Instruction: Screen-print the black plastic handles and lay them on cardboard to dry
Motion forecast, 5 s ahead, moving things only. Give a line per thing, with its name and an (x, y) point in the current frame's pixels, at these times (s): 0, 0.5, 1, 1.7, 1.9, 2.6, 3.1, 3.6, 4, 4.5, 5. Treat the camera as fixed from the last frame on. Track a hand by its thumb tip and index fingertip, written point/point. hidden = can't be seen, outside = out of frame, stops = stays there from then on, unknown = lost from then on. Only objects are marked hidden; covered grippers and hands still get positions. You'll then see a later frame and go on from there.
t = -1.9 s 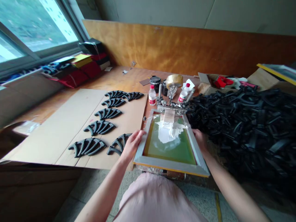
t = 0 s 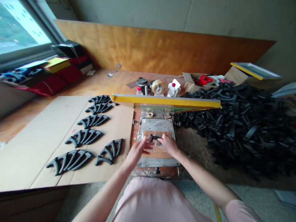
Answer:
screen printing frame: (164, 105) (164, 105) (164, 105) (164, 105) (164, 105) (164, 105) (164, 105) (161, 140) (157, 143) stops
wooden squeegee: (160, 103) (160, 103) (160, 103) (160, 103) (160, 103) (160, 103) (160, 103) (160, 103) (157, 130) (156, 140) (158, 120)
bunch of black plastic handles: (110, 152) (110, 152) (110, 152) (109, 153) (109, 154) (117, 107) stops
black plastic handle: (156, 138) (99, 171) hidden hidden hidden hidden hidden hidden hidden hidden hidden
black plastic handle: hidden hidden hidden (159, 141) (154, 140) (152, 139) hidden hidden hidden hidden hidden
left hand: (143, 135)/(149, 135) (107, 163)/(112, 165) unknown
right hand: (158, 141)/(160, 141) (189, 122)/(188, 121) (197, 114)/(196, 118) (165, 140)/(160, 139) (161, 141)/(155, 140) (160, 142)/(155, 139) (150, 152)/(147, 138) unknown

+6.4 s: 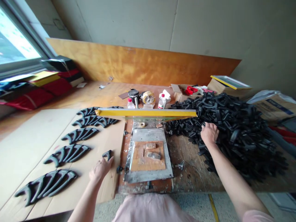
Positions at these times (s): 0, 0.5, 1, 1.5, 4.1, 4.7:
screen printing frame: (147, 115) (147, 115) (150, 117) (149, 151) (162, 112) (152, 150)
black plastic handle: (204, 126) (142, 153) (140, 155) hidden hidden (88, 165)
right hand: (201, 127)/(202, 124) (141, 153)/(144, 152) (144, 150)/(142, 143) (171, 136)/(169, 135) (159, 149)/(156, 146) (167, 142)/(167, 142)

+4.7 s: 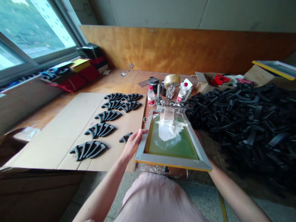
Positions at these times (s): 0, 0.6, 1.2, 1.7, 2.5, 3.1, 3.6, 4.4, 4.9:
screen printing frame: (170, 138) (166, 139) (166, 141) (185, 102) (186, 103) (186, 103) (170, 139) (166, 139) (170, 139)
wooden squeegee: (169, 115) (169, 144) (166, 130) hidden hidden hidden (169, 116) (165, 139) (170, 113)
black plastic handle: hidden hidden hidden (167, 138) hidden hidden (121, 142) stops
left hand: (142, 130)/(148, 131) (148, 142)/(146, 138) (148, 142)/(146, 136) (141, 104)/(147, 104) unknown
right hand: (188, 134)/(187, 134) (174, 143)/(171, 145) (167, 134)/(164, 128) (172, 137)/(175, 138) (225, 125)/(221, 128) (171, 141)/(165, 137) (189, 125)/(186, 125) (169, 143)/(167, 143) (179, 113)/(180, 107)

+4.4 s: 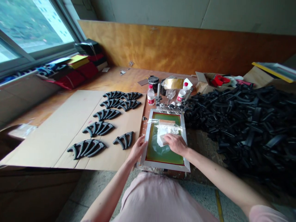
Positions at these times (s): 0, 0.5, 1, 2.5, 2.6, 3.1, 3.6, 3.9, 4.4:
screen printing frame: (166, 139) (170, 139) (182, 103) (182, 103) (186, 103) (171, 137) (173, 132) (166, 140) (165, 138)
wooden squeegee: (165, 139) (172, 114) (172, 114) (172, 114) (172, 114) (172, 114) (172, 114) (168, 124) (164, 146)
black plastic handle: hidden hidden (166, 138) hidden hidden (116, 146) stops
left hand: (148, 141)/(146, 137) (142, 131)/(146, 130) (157, 128)/(159, 129) (137, 103)/(142, 104) (137, 97)/(145, 104) (138, 131)/(145, 135) (137, 122)/(145, 123) (146, 143)/(144, 136) (146, 144)/(145, 139)
right hand: (169, 143)/(166, 143) (180, 114)/(180, 107) (169, 140)/(171, 139) (172, 142)/(165, 138) (171, 142)/(164, 138) unknown

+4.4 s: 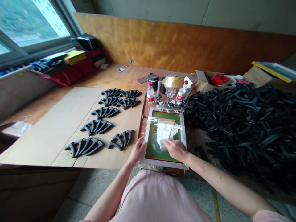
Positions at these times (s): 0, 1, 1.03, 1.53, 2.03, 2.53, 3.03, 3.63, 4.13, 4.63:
screen printing frame: (165, 136) (178, 123) (180, 118) (192, 101) (192, 101) (192, 101) (170, 138) (166, 138) (166, 138) (188, 98)
wooden squeegee: (164, 145) (172, 103) (172, 103) (172, 103) (172, 103) (172, 103) (172, 103) (168, 144) (167, 127) hidden
black plastic handle: hidden (168, 138) (168, 138) (153, 147) (109, 152) stops
black plastic handle: hidden hidden hidden (205, 154) (200, 149) (163, 137) hidden hidden hidden (168, 137)
left hand: (146, 142)/(145, 138) (137, 112)/(146, 112) (137, 108)/(146, 108) (155, 147)/(161, 151) (116, 149)/(119, 154) (138, 107)/(142, 108) (142, 133)/(146, 131) (147, 141)/(146, 137) (147, 140)/(145, 135) (141, 97)/(148, 99)
right hand: (169, 145)/(166, 146) (187, 121)/(188, 124) (184, 125)/(186, 128) (158, 150)/(159, 151) (202, 152)/(201, 150) (166, 139)/(162, 136) (186, 131)/(183, 128) (169, 144)/(166, 144) (165, 131)/(162, 124) (175, 132)/(178, 134)

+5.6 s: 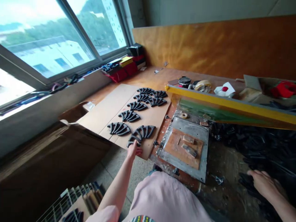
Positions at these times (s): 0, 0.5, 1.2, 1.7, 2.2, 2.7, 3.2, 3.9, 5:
screen printing frame: (220, 111) (220, 111) (220, 111) (220, 111) (220, 111) (220, 111) (220, 111) (220, 111) (185, 143)
wooden squeegee: hidden hidden hidden hidden (204, 102) (204, 102) hidden hidden (189, 147)
black plastic handle: (132, 144) (131, 142) (131, 142) (131, 142) (131, 142) (131, 142) (134, 141) (152, 132) (152, 132)
black plastic handle: (247, 180) (231, 159) (222, 161) (220, 160) (210, 155) (199, 149) (183, 142) (189, 145) hidden
bunch of black plastic handles: (142, 133) (142, 133) (143, 129) (142, 130) (150, 111) stops
left hand: (137, 140)/(140, 146) (149, 137)/(145, 133) (152, 134)/(148, 132) (152, 133)/(147, 132) (156, 117)/(153, 114) (154, 120)/(152, 117) (143, 143)/(142, 145) (159, 115)/(158, 109) (165, 140)/(164, 136)
right hand: (255, 177)/(250, 175) (234, 163)/(231, 159) (225, 165)/(222, 160) (223, 164)/(220, 160) unknown

